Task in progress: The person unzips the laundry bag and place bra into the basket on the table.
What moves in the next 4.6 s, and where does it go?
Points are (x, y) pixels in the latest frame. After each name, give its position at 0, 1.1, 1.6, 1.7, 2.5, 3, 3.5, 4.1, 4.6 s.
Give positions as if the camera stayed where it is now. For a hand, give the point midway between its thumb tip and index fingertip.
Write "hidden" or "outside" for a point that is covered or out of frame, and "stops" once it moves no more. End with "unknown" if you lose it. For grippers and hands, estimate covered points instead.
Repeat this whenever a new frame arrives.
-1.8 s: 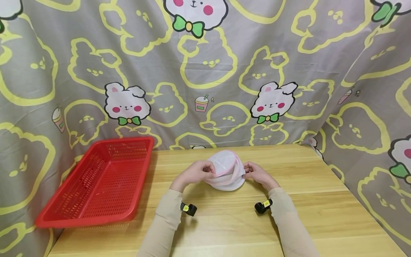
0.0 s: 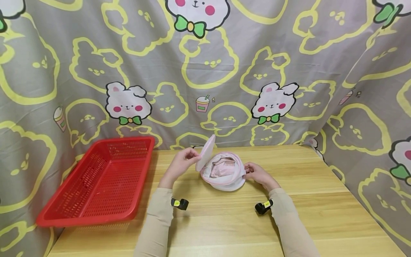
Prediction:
left hand: (200, 158) (185, 158) (181, 159) (180, 159) (177, 163) (175, 166) (174, 170) (173, 169) (173, 164)

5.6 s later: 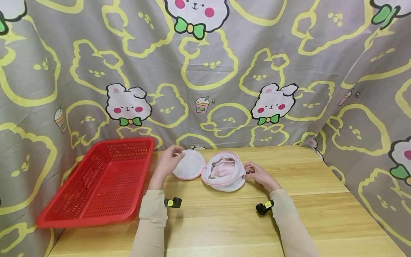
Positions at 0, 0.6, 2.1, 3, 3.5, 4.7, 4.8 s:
left hand: (183, 152) (199, 146) (227, 163) (229, 167) (227, 170) (222, 172) (222, 171)

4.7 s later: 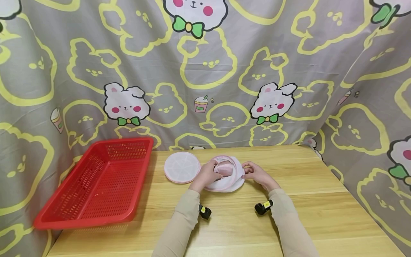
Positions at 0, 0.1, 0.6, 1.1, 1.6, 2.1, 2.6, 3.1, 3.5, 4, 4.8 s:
pink satin bra: (223, 169) (223, 169) (222, 168) (221, 167) (220, 165) (219, 163) (218, 161) (216, 159) (214, 158) (211, 153) (206, 149)
left hand: (221, 172) (221, 171) (219, 169) (217, 165) (215, 163) (214, 160) (214, 159) (211, 157) (208, 155) (204, 152) (198, 149)

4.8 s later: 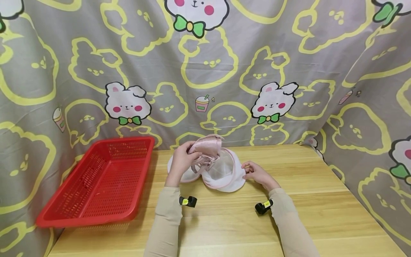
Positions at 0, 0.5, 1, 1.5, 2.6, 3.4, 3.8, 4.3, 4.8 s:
pink satin bra: (207, 148) (203, 146) (204, 145) (204, 142) (201, 133) (189, 128) (184, 125) (175, 123) (167, 122)
left hand: (199, 149) (197, 148) (197, 145) (198, 142) (194, 133) (182, 129) (176, 127) (165, 125) (159, 124)

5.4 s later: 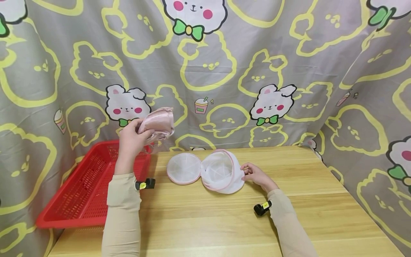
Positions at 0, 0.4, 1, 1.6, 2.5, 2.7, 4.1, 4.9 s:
pink satin bra: (158, 124) (149, 125) (139, 130) (131, 135) (125, 141) (124, 143) (123, 154) (124, 162)
left hand: (148, 125) (139, 126) (129, 131) (121, 135) (114, 143) (113, 145) (112, 157) (114, 165)

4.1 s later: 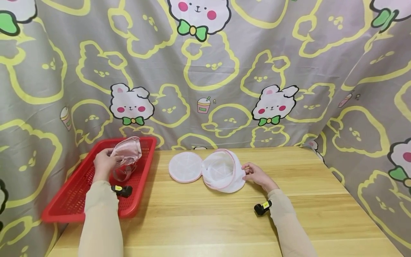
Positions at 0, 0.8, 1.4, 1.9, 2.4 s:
pink satin bra: (127, 152) (128, 160) (129, 165) (130, 167) (130, 168)
left hand: (116, 154) (117, 163) (118, 167) (119, 166) (117, 163)

